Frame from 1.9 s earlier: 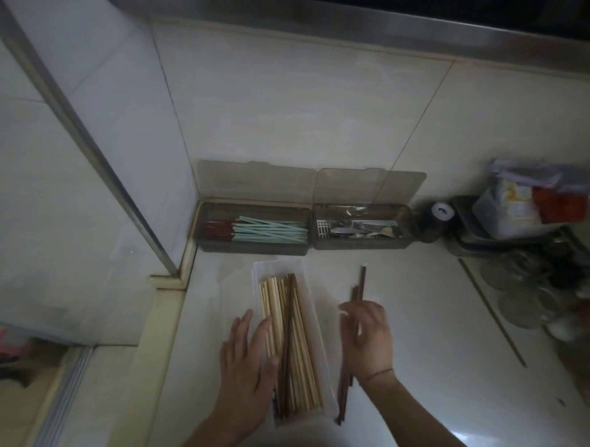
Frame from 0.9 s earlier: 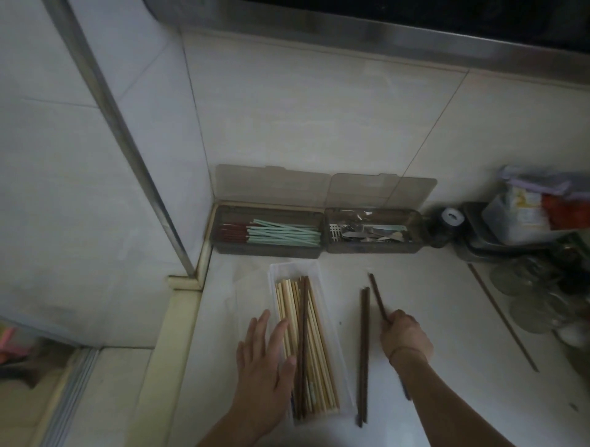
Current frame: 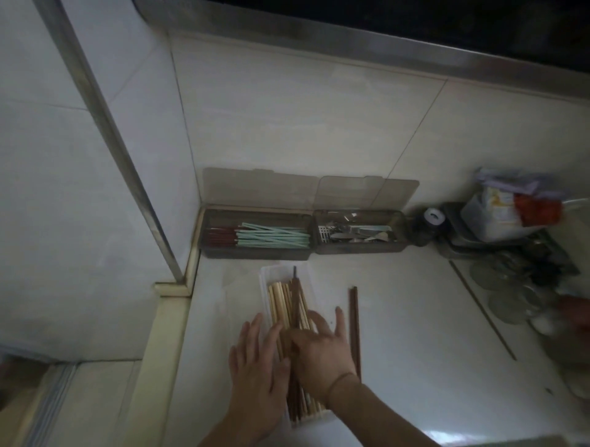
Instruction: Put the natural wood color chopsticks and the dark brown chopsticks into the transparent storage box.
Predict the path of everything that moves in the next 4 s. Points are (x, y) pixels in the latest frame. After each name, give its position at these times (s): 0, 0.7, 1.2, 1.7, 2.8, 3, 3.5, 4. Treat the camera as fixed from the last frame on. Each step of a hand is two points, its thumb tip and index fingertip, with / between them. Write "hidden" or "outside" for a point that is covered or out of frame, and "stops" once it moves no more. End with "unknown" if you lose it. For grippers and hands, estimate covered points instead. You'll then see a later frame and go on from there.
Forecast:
clear plastic storage box: (295, 343) (295, 343) (328, 352) (348, 356) (365, 359) (365, 359) (359, 356) (343, 358)
dark brown chopstick: (358, 348) (358, 348) (386, 336) (359, 309) hidden hidden hidden hidden
dark brown chopstick: (353, 348) (353, 348) (353, 348) hidden hidden hidden hidden (374, 378)
dark brown chopstick: (482, 309) (482, 309) (482, 309) (482, 309) (459, 337) (436, 309) (360, 352) hidden
left hand: (284, 355)/(279, 321) (293, 358)/(287, 325) (323, 365)/(311, 332) (336, 356)/(328, 326) (346, 360)/(334, 327) (345, 359)/(334, 327) (344, 362)/(332, 326) (319, 364)/(324, 336)
right hand: (294, 355)/(290, 341) (380, 345)/(378, 334) (397, 334)/(397, 331) (380, 327)/(372, 334) (461, 314)/(451, 303) (444, 287)/(437, 286) (359, 353)/(355, 350) (370, 342)/(367, 325)

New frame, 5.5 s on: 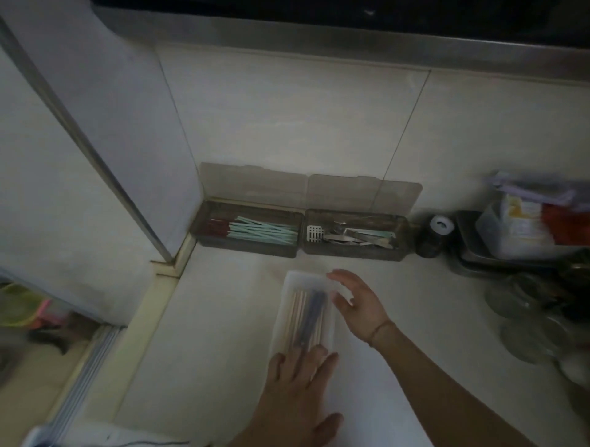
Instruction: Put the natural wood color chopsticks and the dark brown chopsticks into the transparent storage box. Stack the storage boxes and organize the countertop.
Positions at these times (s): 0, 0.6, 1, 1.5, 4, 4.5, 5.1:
clear plastic storage box: (302, 336) (280, 322) (277, 327) (277, 327) (277, 327) (277, 327) (265, 288)
gray box of mint green chopsticks: (249, 229) (249, 229) (249, 229) (251, 228) (331, 257) (353, 276) (383, 302)
gray box of metal cutlery: (356, 236) (356, 236) (356, 236) (356, 236) hidden hidden (441, 305)
left hand: (343, 434)/(335, 364) (251, 387)/(280, 336) (231, 249)/(233, 237) (215, 227)/(212, 215) (355, 292)/(371, 261) unknown
right hand: (330, 292)/(326, 275) (343, 331)/(340, 306) (323, 247)/(325, 238) (270, 182)/(272, 181) unknown

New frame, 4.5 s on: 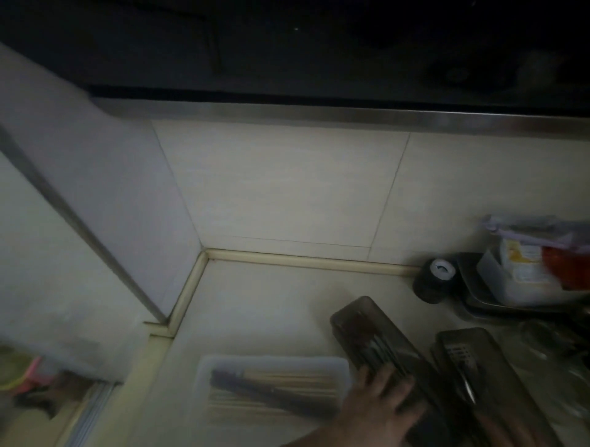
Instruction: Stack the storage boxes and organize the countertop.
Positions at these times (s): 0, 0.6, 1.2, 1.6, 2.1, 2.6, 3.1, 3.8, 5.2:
clear plastic storage box: (272, 392) (264, 348) (246, 275) (243, 272) (242, 284) stops
gray box of mint green chopsticks: (355, 329) (388, 359) (388, 359) (388, 359) (388, 359) (394, 373) (301, 261) (234, 255) (232, 267)
gray box of metal cutlery: hidden (450, 362) (450, 362) (450, 362) (450, 362) (450, 362) (450, 362) (450, 362) (505, 422)

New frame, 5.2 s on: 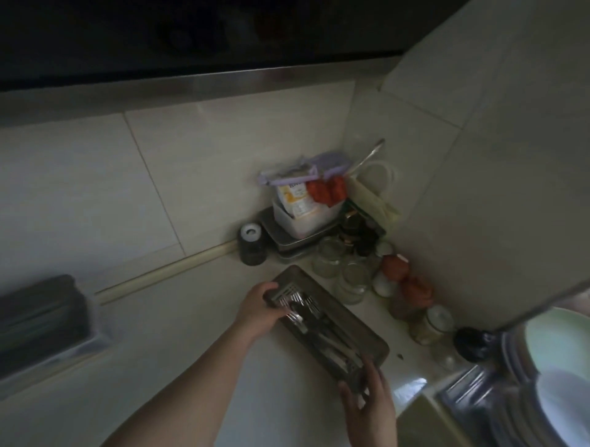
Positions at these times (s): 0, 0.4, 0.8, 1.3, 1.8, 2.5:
gray box of metal cutlery: (325, 327) (277, 308) (16, 301) outside outside outside
left hand: (288, 312)/(279, 289) (236, 312)/(213, 280) outside outside outside outside
right hand: (334, 388)/(355, 353) (294, 360)/(309, 330) (115, 317)/(90, 289) (49, 319)/(18, 290) (37, 347)/(24, 296) (86, 394)/(67, 347)

